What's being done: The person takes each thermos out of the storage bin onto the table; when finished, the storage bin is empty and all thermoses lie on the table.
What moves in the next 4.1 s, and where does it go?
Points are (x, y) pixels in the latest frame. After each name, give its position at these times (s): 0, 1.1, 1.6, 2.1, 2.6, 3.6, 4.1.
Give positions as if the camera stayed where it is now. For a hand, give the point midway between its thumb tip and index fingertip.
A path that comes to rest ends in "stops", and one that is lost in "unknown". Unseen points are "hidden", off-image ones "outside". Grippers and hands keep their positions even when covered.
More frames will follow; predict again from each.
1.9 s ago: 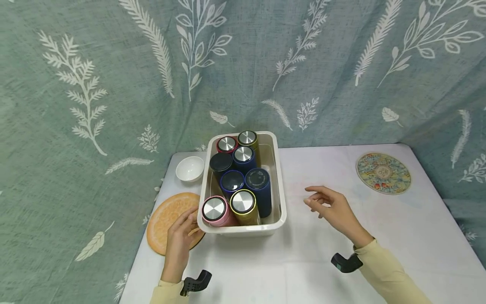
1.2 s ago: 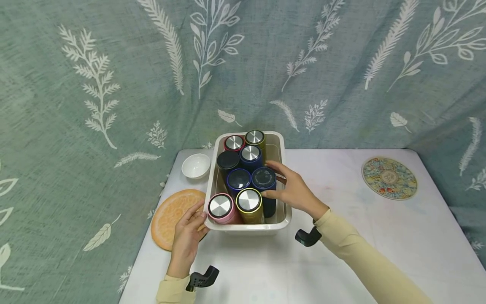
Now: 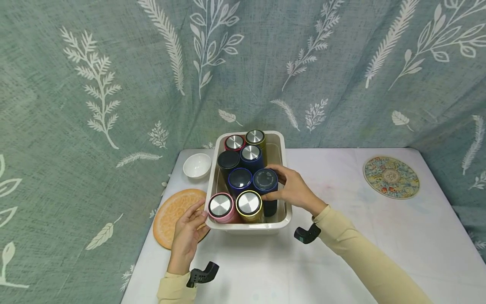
large matte navy thermos: (267, 192) (282, 161) (327, 151) (344, 160) (348, 156) (357, 151) (357, 151)
right hand: (253, 184) (278, 151) (321, 137) (336, 142) (347, 137) (356, 133) (359, 132)

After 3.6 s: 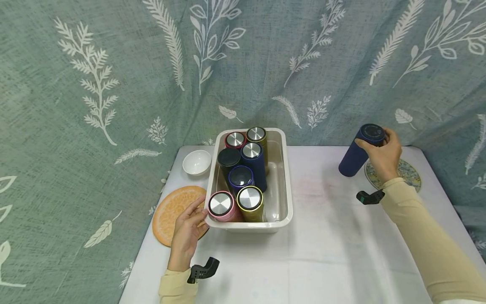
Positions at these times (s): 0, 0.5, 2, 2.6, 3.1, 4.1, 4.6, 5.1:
gold thermos with silver lid: (251, 204) (251, 204) (251, 204) (251, 204) (251, 204) (253, 205) (257, 196) (277, 181)
right hand: (359, 131) (362, 131) (258, 195) (245, 201) (240, 201) (239, 204) (247, 189) (274, 169)

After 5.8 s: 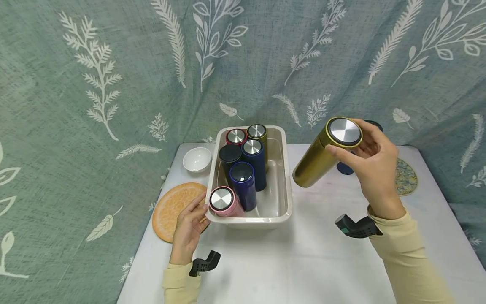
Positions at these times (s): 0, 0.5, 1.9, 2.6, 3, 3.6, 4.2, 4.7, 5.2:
gold thermos with silver lid: (325, 154) (335, 158) (331, 149) stops
right hand: (329, 135) (333, 138) (330, 133) (330, 130) (332, 130) (333, 126) (311, 139) (273, 161) (245, 181)

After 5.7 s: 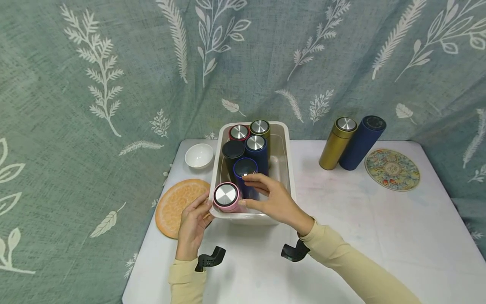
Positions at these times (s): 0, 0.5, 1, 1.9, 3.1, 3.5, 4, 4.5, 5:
pink thermos with silver lid: (229, 198) (229, 197) (229, 198) (233, 198) (249, 184) (272, 172) (310, 149) (328, 143) (323, 147)
right hand: (233, 189) (223, 197) (217, 198) (219, 198) (240, 178) (265, 161) (308, 134) (328, 125) (319, 130)

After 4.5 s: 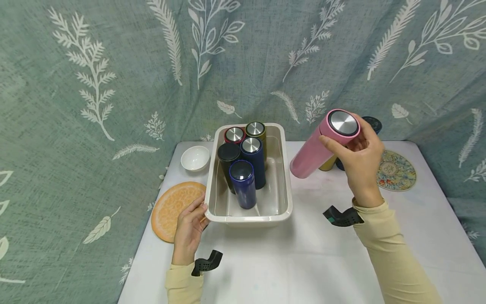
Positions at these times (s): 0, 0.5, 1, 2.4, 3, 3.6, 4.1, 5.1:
pink thermos with silver lid: (323, 145) (320, 148) (311, 153) (305, 144) (303, 144) (299, 142) stops
right hand: (323, 127) (314, 131) (304, 137) (298, 129) (301, 125) (296, 123) (268, 143) (239, 168)

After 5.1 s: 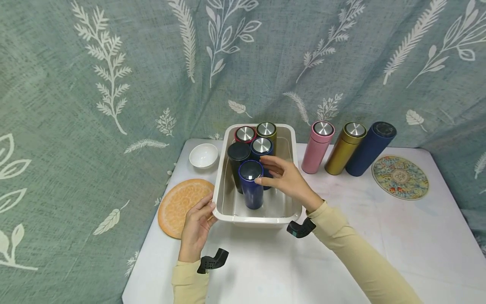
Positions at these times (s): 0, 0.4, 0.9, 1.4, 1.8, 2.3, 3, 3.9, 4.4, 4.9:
glossy blue thermos with black top: (252, 184) (252, 184) (252, 185) (255, 187) (262, 188) (272, 178) (303, 167) (357, 170) (376, 178) (380, 176)
right hand: (249, 168) (243, 172) (243, 177) (243, 181) (250, 181) (264, 170) (301, 156) (358, 153) (375, 161) (382, 159)

